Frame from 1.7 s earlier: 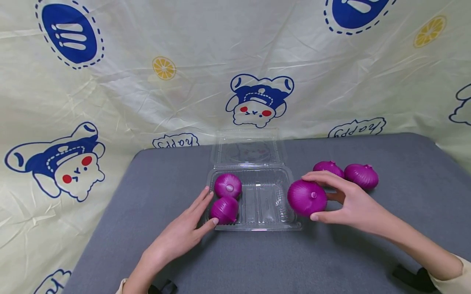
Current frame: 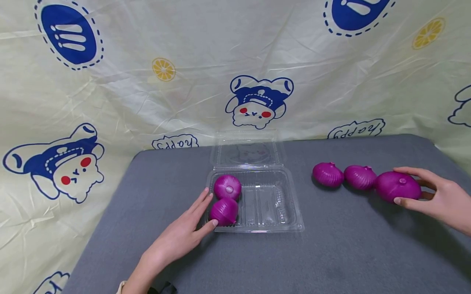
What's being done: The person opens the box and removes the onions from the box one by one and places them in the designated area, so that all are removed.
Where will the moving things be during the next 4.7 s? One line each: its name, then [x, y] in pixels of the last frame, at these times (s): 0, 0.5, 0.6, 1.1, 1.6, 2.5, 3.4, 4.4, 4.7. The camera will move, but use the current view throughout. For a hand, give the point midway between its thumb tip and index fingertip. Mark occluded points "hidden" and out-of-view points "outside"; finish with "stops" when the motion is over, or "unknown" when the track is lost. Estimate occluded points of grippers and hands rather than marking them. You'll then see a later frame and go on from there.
purple onion: [398, 187] [400, 180] [399, 180] [394, 178] stops
right hand: [397, 183] [399, 175] [399, 175] [396, 173] [395, 174] [403, 160] [334, 184] [279, 200] [262, 204]

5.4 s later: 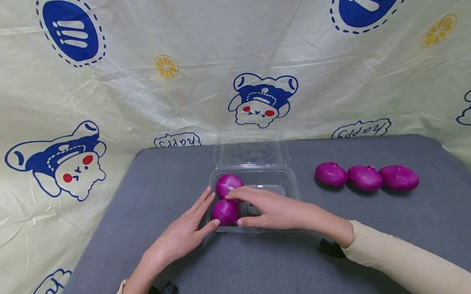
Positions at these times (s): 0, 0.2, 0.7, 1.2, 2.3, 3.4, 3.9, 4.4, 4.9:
purple onion: [226, 212] [226, 212] [225, 211] [233, 209] [274, 198] [328, 211] [342, 211] [344, 205] [340, 204]
right hand: [240, 210] [236, 210] [232, 210] [240, 208] [280, 195] [332, 204] [342, 202] [347, 195] [352, 196]

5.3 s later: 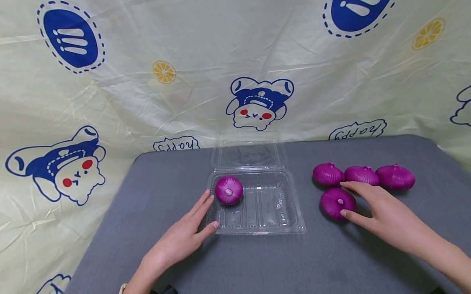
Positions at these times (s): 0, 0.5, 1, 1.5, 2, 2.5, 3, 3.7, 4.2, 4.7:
purple onion: [229, 190] [229, 190] [229, 190] [229, 190] [229, 190] [229, 191] [227, 197] [228, 202] [232, 203] [240, 199]
right hand: [344, 199] [317, 199] [286, 206] [265, 207] [247, 198] [238, 193] [233, 197] [233, 203] [236, 205] [244, 201]

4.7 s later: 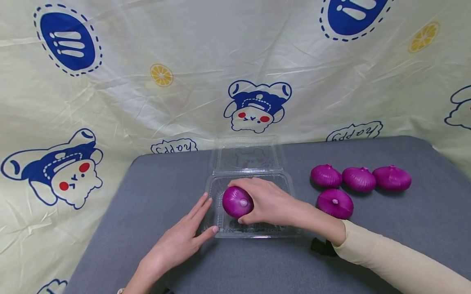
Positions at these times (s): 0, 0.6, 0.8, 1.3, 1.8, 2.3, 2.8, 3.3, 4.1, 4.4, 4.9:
purple onion: [238, 202] [245, 202] [249, 202] [262, 203] [268, 212] [278, 214] [295, 214] [315, 212] [356, 205] [370, 205] [379, 205]
right hand: [241, 204] [250, 205] [253, 205] [266, 205] [272, 213] [283, 215] [301, 216] [318, 212] [358, 205] [372, 203] [382, 203]

